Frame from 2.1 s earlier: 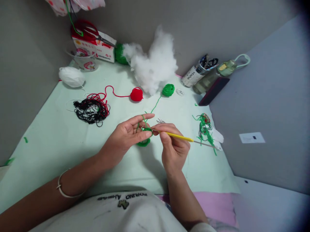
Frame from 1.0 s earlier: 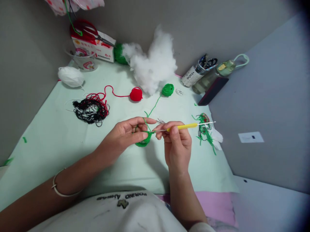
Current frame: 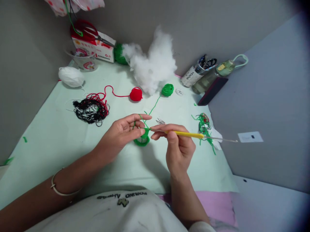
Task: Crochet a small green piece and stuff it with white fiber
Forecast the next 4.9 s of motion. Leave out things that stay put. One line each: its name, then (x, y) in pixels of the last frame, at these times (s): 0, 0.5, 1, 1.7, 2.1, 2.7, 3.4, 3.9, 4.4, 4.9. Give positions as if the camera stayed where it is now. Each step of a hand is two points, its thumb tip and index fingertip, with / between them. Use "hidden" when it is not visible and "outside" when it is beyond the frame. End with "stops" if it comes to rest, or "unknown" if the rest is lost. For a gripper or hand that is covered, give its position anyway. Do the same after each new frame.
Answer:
yellow-handled crochet hook: (187, 134) (182, 142) (168, 158) (162, 160) (178, 132) (183, 128) (155, 161) (179, 133) (179, 126) (182, 127)
left hand: (147, 129)/(151, 117) (148, 131)/(150, 119) (150, 129)/(155, 120) (152, 131)/(157, 122) (151, 133)/(156, 120) (150, 136)/(155, 120) (151, 133)/(152, 119) (150, 133)/(153, 115) (147, 131)/(157, 119) (150, 131)/(154, 118)
right hand: (170, 131)/(161, 130) (162, 136)/(154, 134) (154, 139)/(148, 134) (151, 137)/(145, 132) (162, 128)/(156, 127) (168, 128)/(160, 130) (148, 138)/(140, 135) (162, 129)/(155, 130) (171, 125)/(163, 129) (170, 126)/(163, 126)

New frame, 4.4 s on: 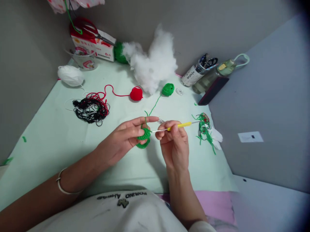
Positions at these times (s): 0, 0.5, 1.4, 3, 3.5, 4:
yellow-handled crochet hook: (180, 126) (184, 127) (178, 135) (155, 140) (153, 142) (154, 136)
small green crochet piece: (144, 135) (149, 135) (148, 133) (137, 148) (136, 149) (137, 144)
right hand: (172, 125)/(164, 128) (172, 126)/(164, 126) (162, 129)/(155, 129) (139, 144)/(138, 138) (137, 146)/(137, 140) (139, 139)/(138, 135)

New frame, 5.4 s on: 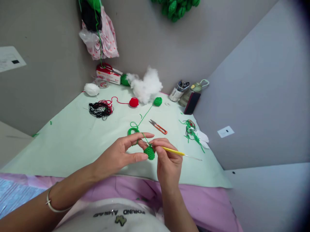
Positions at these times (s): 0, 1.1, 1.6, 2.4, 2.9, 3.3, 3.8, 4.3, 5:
yellow-handled crochet hook: (172, 151) (165, 166) (169, 147) (172, 139) (172, 148) (157, 168) (173, 144) (172, 145) (175, 146)
small green crochet piece: (149, 152) (143, 144) (145, 144) (149, 145) (146, 143) (151, 144) (147, 144) (150, 144) (146, 144)
left hand: (150, 154)/(154, 136) (147, 145)/(149, 133) (150, 141)/(152, 129) (151, 145)/(155, 133) (147, 145)/(152, 141) (151, 139)/(155, 132) (152, 142)/(155, 130) (154, 145)/(157, 134) (149, 145)/(154, 135)
right hand: (156, 145)/(155, 144) (151, 151)/(144, 147) (154, 142)/(149, 140) (163, 137)/(158, 139) (158, 145)/(151, 143) (150, 149)/(145, 143) (160, 140)/(155, 140) (160, 140)/(155, 140) (161, 143)/(155, 142)

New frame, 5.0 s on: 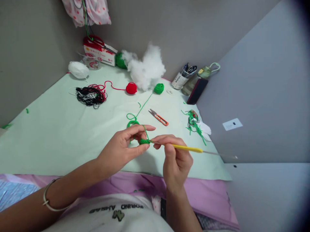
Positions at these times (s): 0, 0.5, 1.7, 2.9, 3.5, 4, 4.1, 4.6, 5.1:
yellow-handled crochet hook: (186, 148) (185, 145) (185, 146) (178, 145) (180, 138) (179, 139) (179, 138) (183, 141) (184, 147)
small green crochet piece: (145, 142) (146, 144) (145, 142) (153, 144) (144, 145) (152, 148) (152, 148) (147, 146) (145, 143)
right hand: (166, 143)/(158, 142) (169, 140)/(161, 140) (165, 142)/(157, 141) (165, 138)/(159, 137) (173, 136)/(165, 139) (170, 137)/(163, 140) (172, 135)/(165, 139) (169, 140)/(162, 143) (166, 143)/(158, 144)

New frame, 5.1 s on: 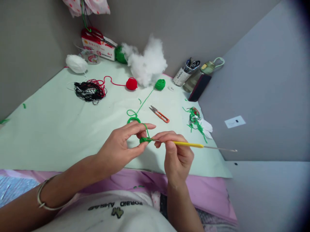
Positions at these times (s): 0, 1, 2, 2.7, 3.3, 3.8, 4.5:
yellow-handled crochet hook: (187, 144) (184, 145) (186, 135) (182, 172) (179, 159) (189, 144) (183, 140)
small green crochet piece: (145, 140) (152, 143) (150, 144) (146, 140) (148, 139) (148, 142) (147, 145)
left hand: (146, 141)/(156, 128) (156, 141)/(160, 126) (152, 142)/(158, 128) (147, 139)/(154, 128) (151, 139)/(153, 123) (150, 138)/(156, 127) (148, 142)/(156, 132)
right hand: (168, 140)/(159, 141) (166, 138)/(160, 138) (175, 133)/(166, 137) (160, 154)/(153, 149) (157, 147)/(150, 144) (171, 139)/(164, 140) (168, 137)/(161, 139)

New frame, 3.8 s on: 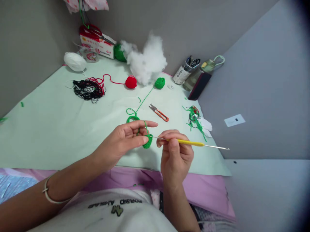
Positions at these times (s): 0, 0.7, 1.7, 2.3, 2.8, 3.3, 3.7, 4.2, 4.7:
yellow-handled crochet hook: (189, 142) (182, 139) (182, 136) (189, 151) (193, 149) (184, 164) (163, 176) (185, 142) (180, 141)
right hand: (171, 137)/(163, 139) (168, 135)/(160, 137) (170, 134)/(161, 136) (171, 141)/(164, 139) (171, 142)/(163, 141) (161, 149)/(155, 145) (155, 146)/(149, 143) (172, 137)/(166, 138) (162, 136)/(156, 135)

